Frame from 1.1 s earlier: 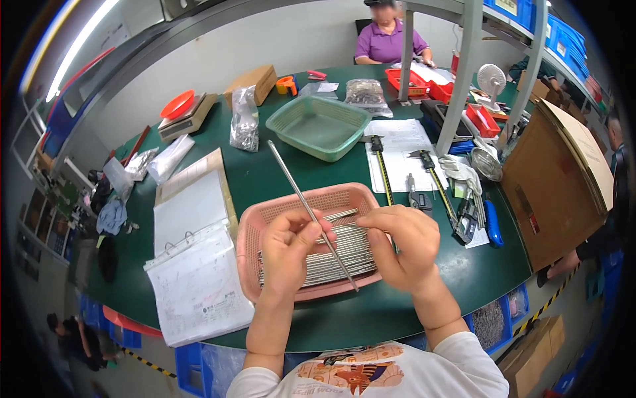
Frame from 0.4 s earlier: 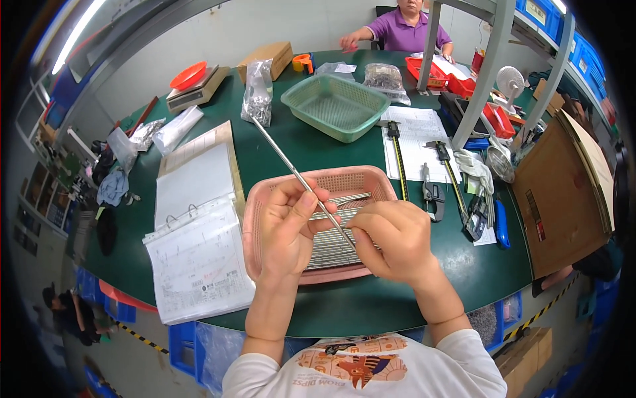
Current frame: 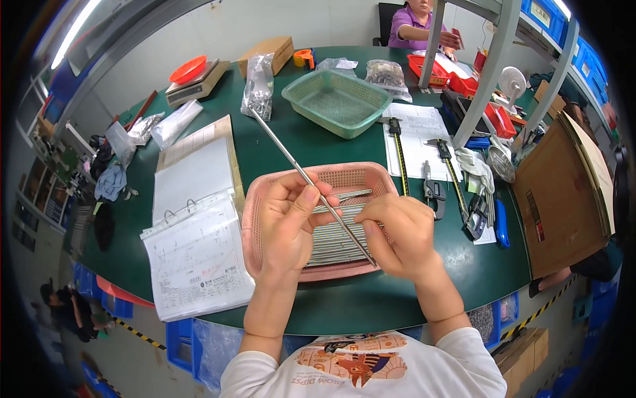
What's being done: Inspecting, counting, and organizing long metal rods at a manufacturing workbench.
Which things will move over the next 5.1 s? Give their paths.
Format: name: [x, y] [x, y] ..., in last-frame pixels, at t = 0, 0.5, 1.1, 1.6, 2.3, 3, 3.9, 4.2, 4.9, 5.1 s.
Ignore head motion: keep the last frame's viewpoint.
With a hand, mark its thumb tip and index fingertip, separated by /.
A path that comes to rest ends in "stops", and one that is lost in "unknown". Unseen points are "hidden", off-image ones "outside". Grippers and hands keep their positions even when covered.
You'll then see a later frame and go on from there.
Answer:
long silver metal rod: [314, 187] [313, 185] [269, 181] [268, 182] [257, 176] hidden hidden hidden hidden hidden
thin metal pin gauge: [356, 223] [354, 228] [352, 234] [348, 233] hidden hidden hidden hidden [378, 204] [373, 210]
left hand: [308, 187]/[313, 176] [312, 190]/[314, 179] [258, 180]/[260, 166] [255, 178]/[255, 165] [261, 173]/[257, 165] [319, 215]/[320, 212] [336, 169]/[334, 158] [311, 183]/[317, 175] [354, 221]/[368, 206] [353, 220]/[366, 210]
right hand: [368, 222]/[367, 219] [357, 227]/[362, 225] [363, 230]/[364, 231] [358, 229]/[361, 230] [364, 216]/[373, 217] [418, 217]/[426, 216] [417, 244]/[423, 239] [389, 204]/[392, 199] [386, 205]/[386, 202] [382, 210]/[381, 207]

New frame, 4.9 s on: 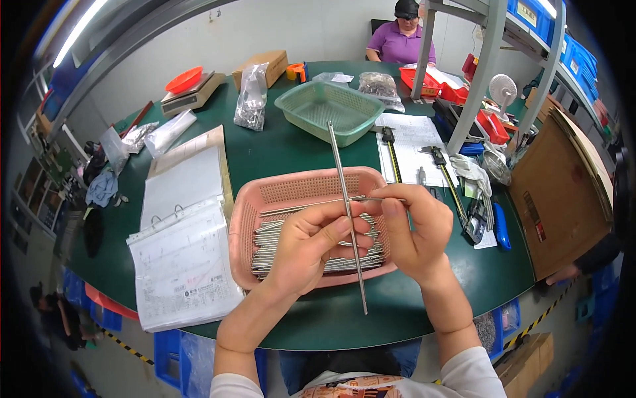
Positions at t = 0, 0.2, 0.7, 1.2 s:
long silver metal rod: [350, 217] [348, 217] [351, 219] [299, 201]
thin metal pin gauge: [372, 199] [367, 206] [358, 224] [349, 242]
left hand: [347, 220]/[361, 206] [346, 220]/[359, 210] [348, 226]/[360, 214] [283, 195]/[298, 177]
right hand: [380, 200]/[380, 196] [376, 206]/[375, 202] [361, 213]/[363, 205] [361, 237]/[361, 238]

